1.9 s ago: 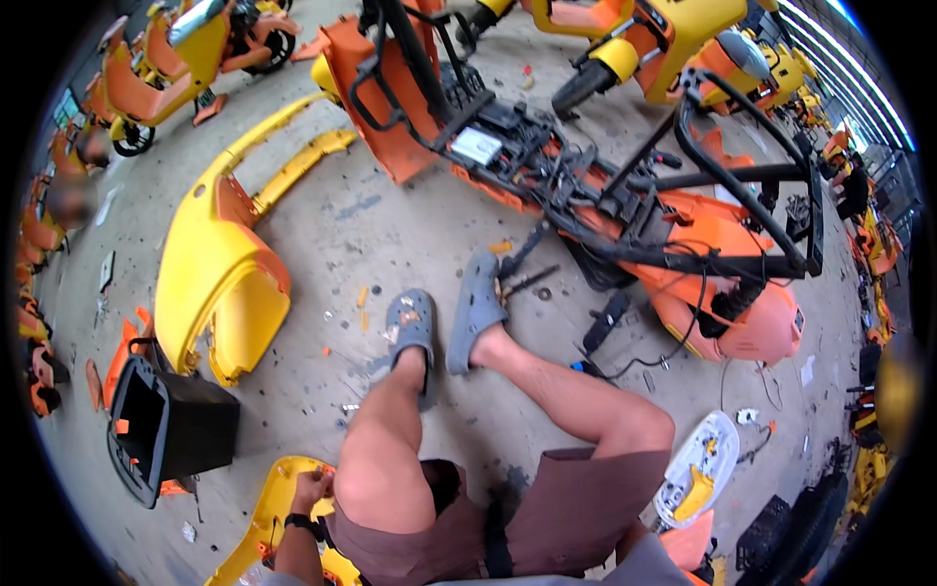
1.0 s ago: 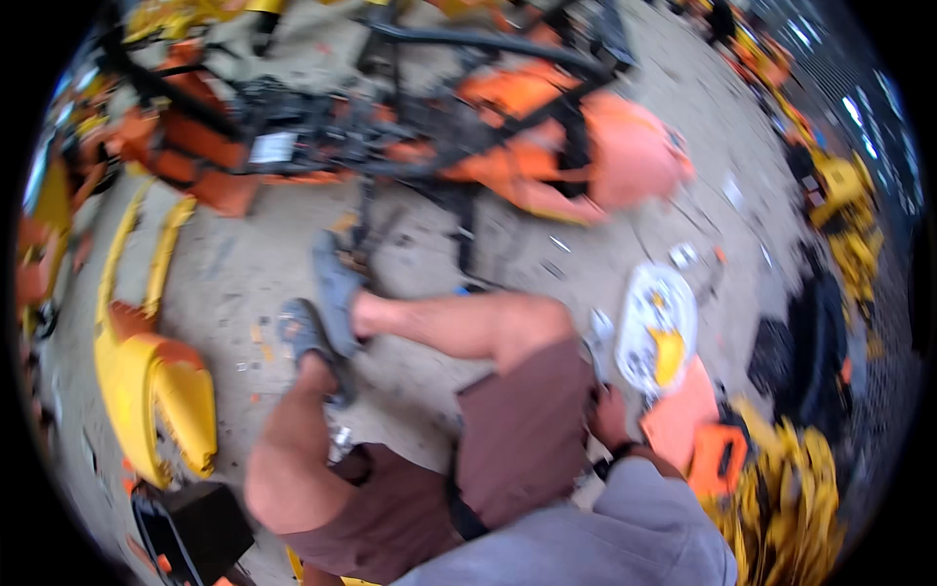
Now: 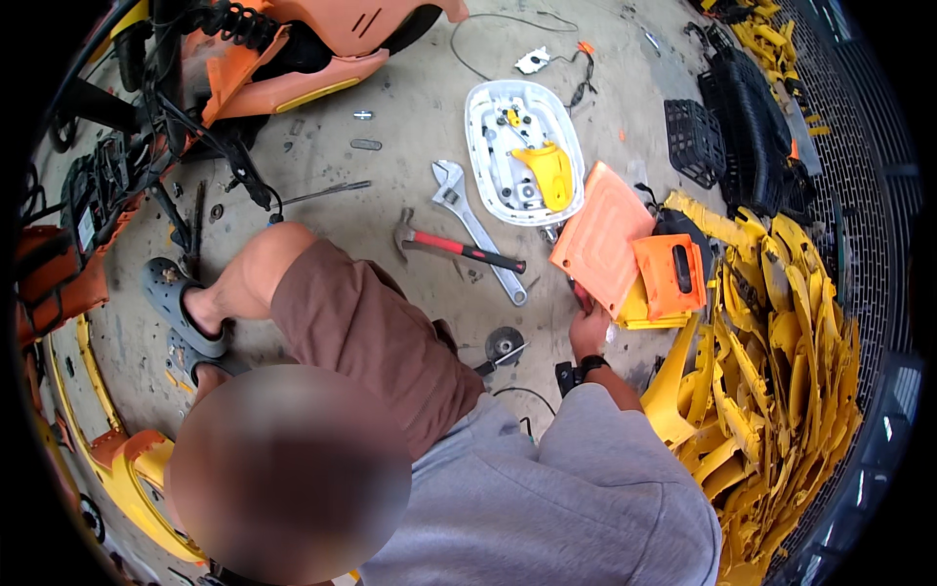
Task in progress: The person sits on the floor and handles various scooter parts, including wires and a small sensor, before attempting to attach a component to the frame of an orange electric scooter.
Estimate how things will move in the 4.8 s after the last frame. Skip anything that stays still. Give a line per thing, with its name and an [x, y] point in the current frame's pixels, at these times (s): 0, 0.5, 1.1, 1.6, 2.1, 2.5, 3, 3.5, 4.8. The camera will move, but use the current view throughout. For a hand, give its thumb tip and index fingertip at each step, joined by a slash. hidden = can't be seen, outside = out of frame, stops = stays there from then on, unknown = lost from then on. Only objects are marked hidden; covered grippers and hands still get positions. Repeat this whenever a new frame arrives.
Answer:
red-handled ratchet wrench: [571, 278] [563, 277] [619, 268] [743, 314] [605, 284] [577, 266] hidden hidden hidden
flat salmon-orange plastic panel: [602, 237] [600, 238] [636, 232] [738, 290] [708, 294] stops
orange plastic cover with slot: [669, 274] [669, 274] [686, 282] [701, 258] [653, 241] stops
left hand: [264, 451]/[271, 456] [269, 458]/[277, 462] [265, 449]/[273, 454] [263, 434]/[271, 440] [258, 442]/[267, 448] [260, 511]/[270, 511] [332, 544]/[333, 538] [311, 488]/[318, 486] [104, 451]/[117, 443]
right hand: [581, 311]/[600, 295] [565, 303]/[584, 304] [631, 297]/[648, 303] [721, 311]/[705, 331] [592, 305]/[598, 320] [557, 278]/[553, 293] [347, 243]/[354, 253] [225, 337]/[233, 345] [120, 399]/[107, 385]

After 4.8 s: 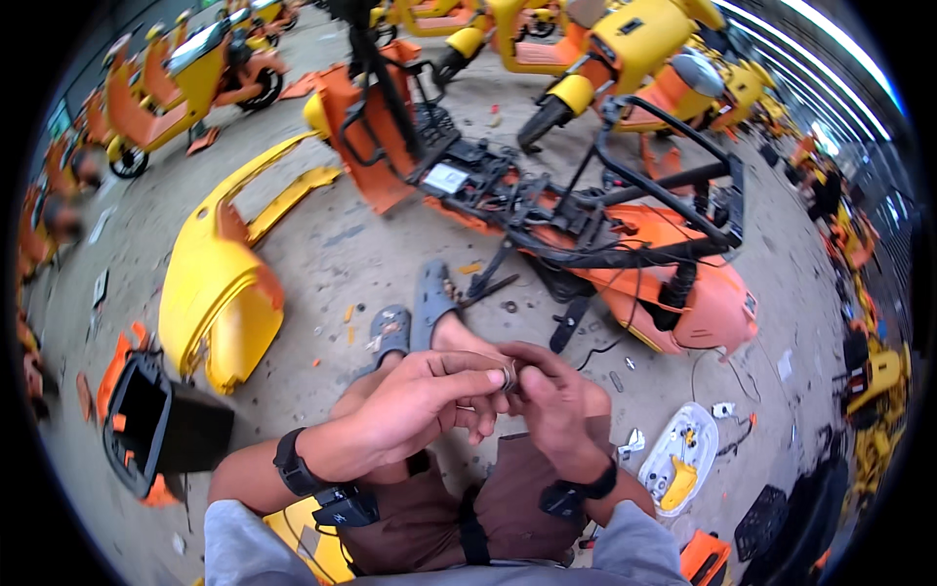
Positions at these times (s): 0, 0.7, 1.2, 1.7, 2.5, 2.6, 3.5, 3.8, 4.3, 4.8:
small metal coil spring: [509, 377] [499, 367] [499, 372] [496, 371] [488, 386] [483, 386] [478, 376] [480, 384] [496, 381] [505, 373]
left hand: [495, 369]/[509, 384] [494, 362]/[500, 366] [498, 379]/[501, 371] [488, 372]/[496, 373] [458, 311]/[474, 346] [456, 312]/[475, 349] [435, 286]/[470, 335] [452, 293]/[497, 331] [463, 300]/[506, 334] [462, 300]/[503, 337]
right hand: [525, 370]/[506, 343] [505, 376]/[505, 363] [503, 384]/[506, 365] [503, 380]/[502, 360] [482, 401]/[487, 371] [481, 403]/[485, 372] [474, 411]/[477, 373] [474, 405]/[476, 380] [475, 399]/[477, 377] [498, 384]/[500, 364]

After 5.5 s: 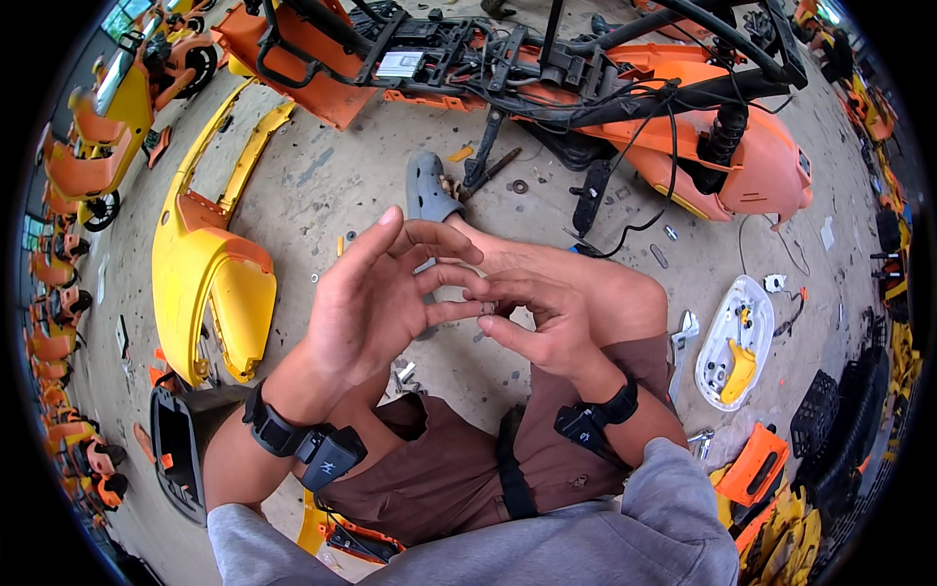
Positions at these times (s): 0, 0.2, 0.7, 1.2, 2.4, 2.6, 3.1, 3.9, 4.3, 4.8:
small metal coil spring: [489, 308] [490, 309] [484, 316] [481, 306] [483, 316] [481, 317] [477, 316] [470, 314] [481, 323] [476, 322]
left hand: [384, 204]/[459, 240] [381, 203]/[461, 240] [374, 208]/[467, 250] [381, 218]/[497, 260] [374, 206]/[481, 249] [373, 207]/[479, 249] [301, 179]/[428, 213] [448, 236]/[487, 246] [446, 235]/[494, 253] [457, 229]/[500, 255]
right hand: [487, 327]/[479, 290] [489, 327]/[479, 291] [483, 336]/[475, 299] [482, 331]/[479, 287] [476, 340]/[475, 295] [475, 342]/[473, 299] [498, 298]/[484, 264] [466, 336]/[462, 280] [455, 341]/[453, 299] [471, 341]/[473, 302]

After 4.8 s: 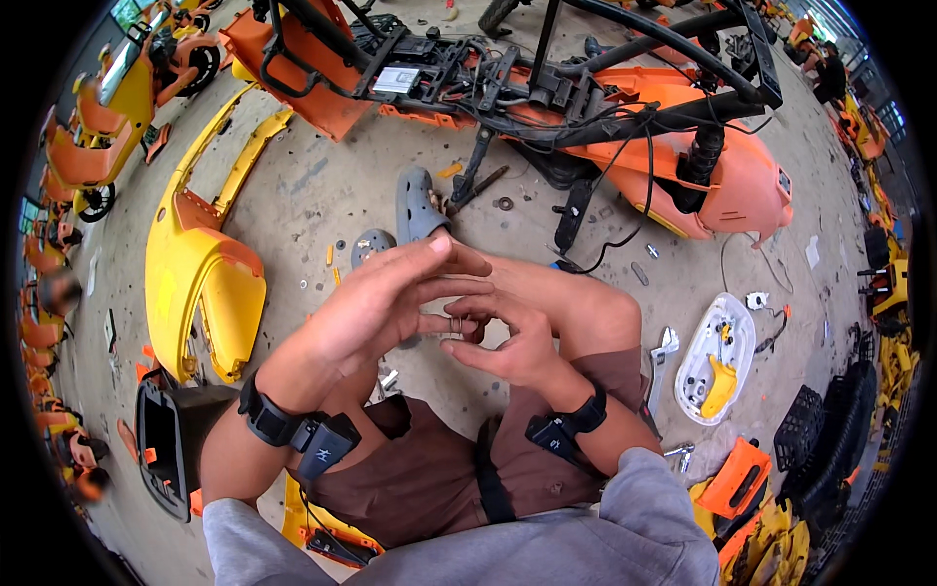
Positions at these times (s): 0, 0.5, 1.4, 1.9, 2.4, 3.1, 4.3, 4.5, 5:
small metal coil spring: [455, 325] [460, 324] [471, 301] [479, 304] [475, 305] [620, 317] [630, 305] [629, 304] [622, 304]
left hand: [439, 237]/[479, 264] [441, 238]/[475, 263] [466, 307]/[463, 288] [445, 268]/[448, 292] [432, 261]/[423, 304] [426, 379]/[501, 347] [436, 349]/[525, 315] unknown
right hand: [450, 345]/[453, 309] [457, 345]/[457, 310] [468, 333]/[482, 293] [489, 312]/[493, 299] [483, 319]/[488, 308] [629, 311]/[620, 321] [643, 296]/[631, 307] [644, 296]/[630, 305] [635, 294]/[620, 307]

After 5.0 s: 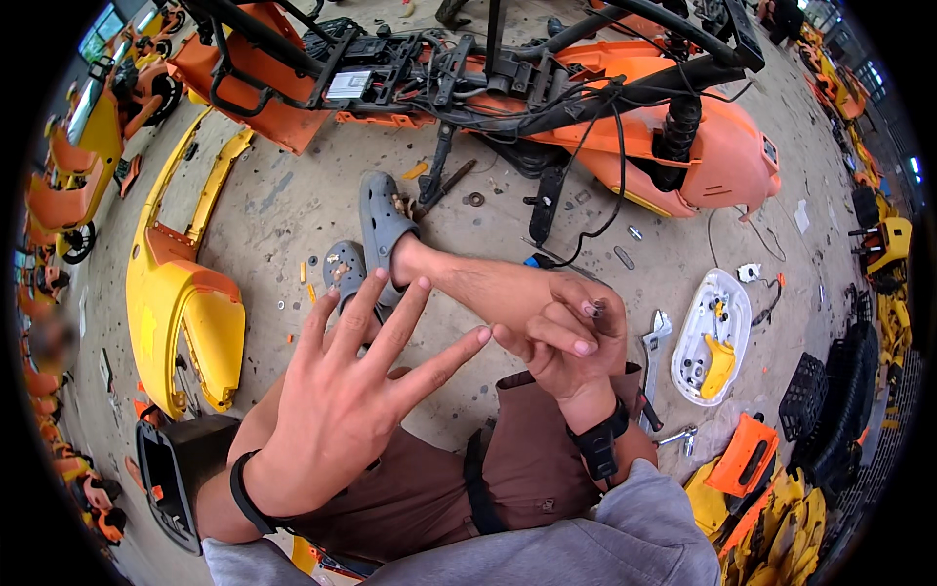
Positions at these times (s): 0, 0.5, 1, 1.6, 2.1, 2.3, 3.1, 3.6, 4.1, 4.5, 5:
small metal coil spring: [597, 308] [587, 315] [580, 320] [572, 328] [567, 331] [564, 331] [567, 347] [570, 352] [564, 363] [561, 371] [566, 359]
left hand: [394, 382]/[482, 331] [398, 383]/[482, 333] [397, 391]/[479, 337] [402, 391]/[480, 338] [402, 394]/[479, 339] [400, 396]/[477, 340] [418, 374]/[442, 367] [408, 407]/[454, 376] [411, 410]/[455, 377] [417, 407]/[452, 380] [422, 397]/[454, 376]
right hand: [612, 295]/[596, 311] [597, 307]/[583, 317] [592, 307]/[578, 321] [586, 312]/[572, 326] [584, 311]/[567, 329] [583, 312]/[566, 330] [588, 329]/[570, 342] [588, 333]/[573, 352] [585, 347]/[563, 358] [588, 358]/[561, 365] [587, 345]/[566, 356]

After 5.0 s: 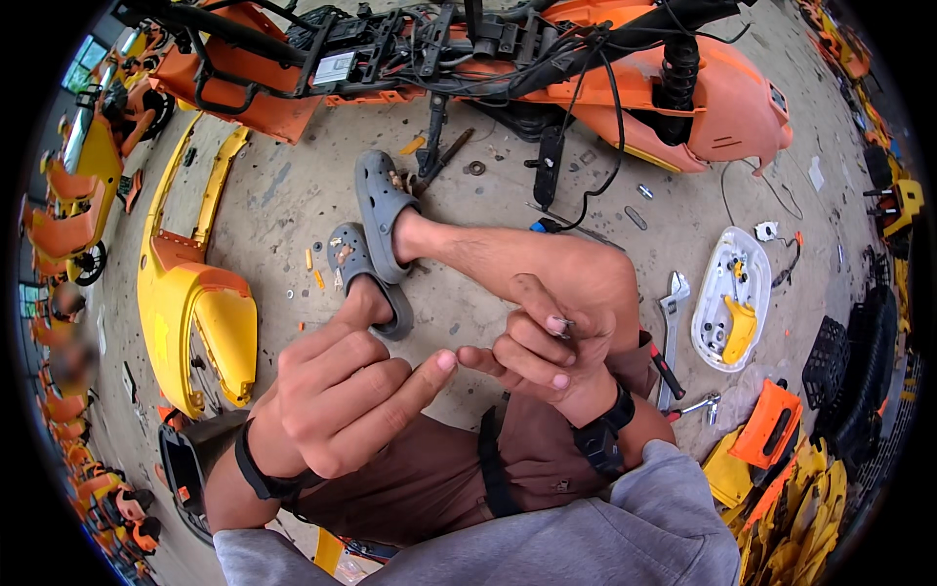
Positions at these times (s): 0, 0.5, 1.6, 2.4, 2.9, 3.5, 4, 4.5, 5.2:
small metal coil spring: [565, 328] [568, 321] [560, 336] [570, 321] [572, 318] [543, 293] [589, 265] [597, 273] [586, 283]
left hand: [411, 375]/[438, 352] [404, 381]/[440, 348] [400, 397]/[445, 349] [424, 331]/[441, 332] [397, 288]/[407, 325] [426, 347]/[440, 312] [414, 379]/[461, 324] [409, 382]/[451, 328] [416, 372]/[455, 326]
right hand: [586, 311]/[565, 325] [588, 302]/[567, 320] [582, 314]/[558, 331] [595, 312]/[573, 319] [587, 308]/[570, 316] [562, 282]/[545, 294] [609, 252]/[592, 269] [617, 258]/[600, 276] [603, 273]/[587, 287]

